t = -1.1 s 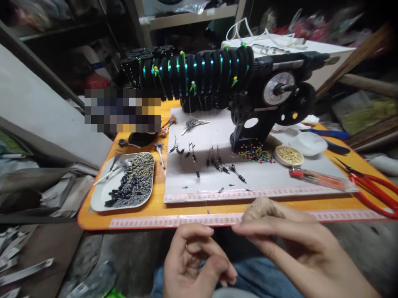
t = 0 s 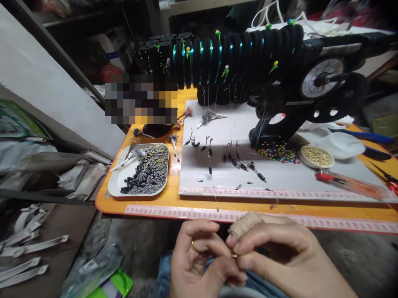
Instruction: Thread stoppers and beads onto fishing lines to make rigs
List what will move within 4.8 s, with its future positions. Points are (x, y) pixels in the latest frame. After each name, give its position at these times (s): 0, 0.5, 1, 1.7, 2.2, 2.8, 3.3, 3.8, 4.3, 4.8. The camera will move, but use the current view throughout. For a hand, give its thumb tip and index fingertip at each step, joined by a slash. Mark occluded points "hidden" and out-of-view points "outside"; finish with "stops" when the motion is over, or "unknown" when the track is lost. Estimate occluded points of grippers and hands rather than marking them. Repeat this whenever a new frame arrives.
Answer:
fishing line rig with black sleeve and beads: (210, 171) (205, 170) (217, 186) (217, 187) (223, 187) (212, 187) (217, 187) (218, 179) (233, 185) (241, 185)
small brass swivel: (234, 256) hidden hidden (232, 249) (236, 248) (236, 248) (238, 248) hidden hidden hidden
left hand: (232, 263)/(216, 231) (245, 283)/(230, 259) (229, 253)/(234, 253) (237, 262)/(225, 231) (243, 271)/(233, 229) (243, 272)/(225, 227) (246, 270)/(240, 233) unknown
right hand: (233, 257)/(235, 262) (240, 258)/(240, 273) unknown

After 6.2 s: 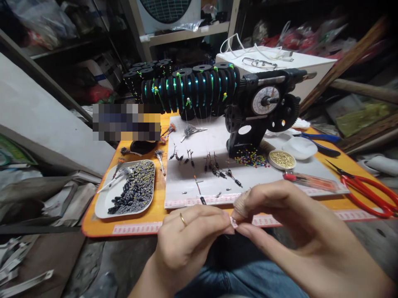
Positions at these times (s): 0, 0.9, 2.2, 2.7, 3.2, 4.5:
fishing line rig with black sleeve and beads: (203, 199) (187, 191) (195, 193) (190, 192) (192, 194) (187, 199)
left hand: (224, 227)/(236, 228) (207, 210)/(212, 215) (216, 220)/(224, 220) (207, 212)/(210, 216) (206, 214)/(206, 219) (200, 216)/(201, 220)
right hand: (242, 222)/(245, 216) (248, 228)/(232, 232) (253, 237)/(235, 236) (219, 208)/(211, 208) (215, 224)/(209, 229) (211, 212)/(205, 215)

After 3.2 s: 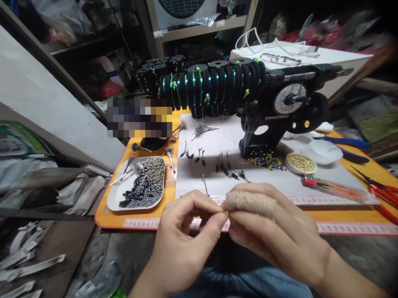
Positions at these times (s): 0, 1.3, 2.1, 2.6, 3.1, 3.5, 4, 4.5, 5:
fishing line rig with black sleeve and beads: (207, 193) (201, 198) (198, 194) (204, 197) (200, 199) (191, 192) (185, 179) (187, 179) (193, 180)
small brass swivel: (226, 213) (218, 214) (215, 217) (220, 225) (214, 224) (207, 216) hidden hidden hidden
left hand: (221, 215)/(222, 221) (215, 217)/(217, 220) (210, 221)/(214, 221) (216, 227)/(218, 229) (215, 228)/(214, 228) (198, 218)/(204, 216) (182, 198)/(185, 201) (179, 198)/(182, 202) (178, 199)/(183, 201)
right hand: (232, 226)/(226, 230) (227, 213)/(222, 216) (223, 215)/(219, 219) (217, 222)/(216, 235) (228, 223)/(213, 222) (215, 214)/(210, 219) (202, 199)/(199, 200) (202, 201)/(199, 201) (213, 200)/(209, 201)

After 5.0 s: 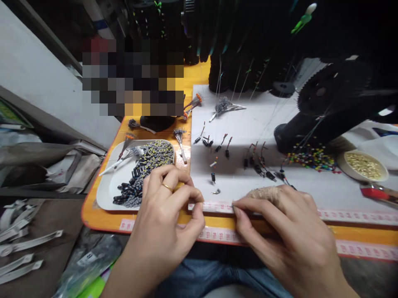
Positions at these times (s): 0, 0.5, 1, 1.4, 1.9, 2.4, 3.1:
fishing line rig with black sleeve and beads: (213, 177) (215, 176) (218, 180) (235, 213) (256, 213) (258, 235) (258, 226)
left hand: (192, 201)/(201, 206) (194, 201)/(201, 206) (193, 212)/(204, 217) (233, 255)/(254, 243) (304, 237)/(298, 253) (315, 285)/outside (309, 259)/outside
right hand: (240, 206)/(236, 208) (238, 210)/(237, 208) (246, 219)/(242, 218) (288, 285)/(276, 280) outside outside outside

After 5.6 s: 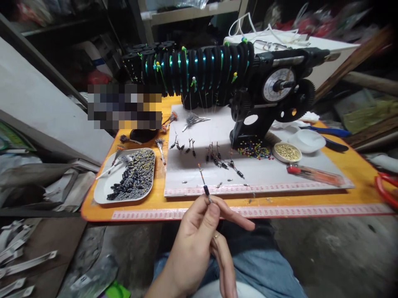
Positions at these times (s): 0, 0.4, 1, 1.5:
fishing line rig with black sleeve and beads: (206, 190) (208, 193) (204, 180) (206, 175)
left hand: (213, 200)/(232, 216) (222, 225)/(240, 251) (217, 231)/(239, 258) (168, 147)/(165, 145)

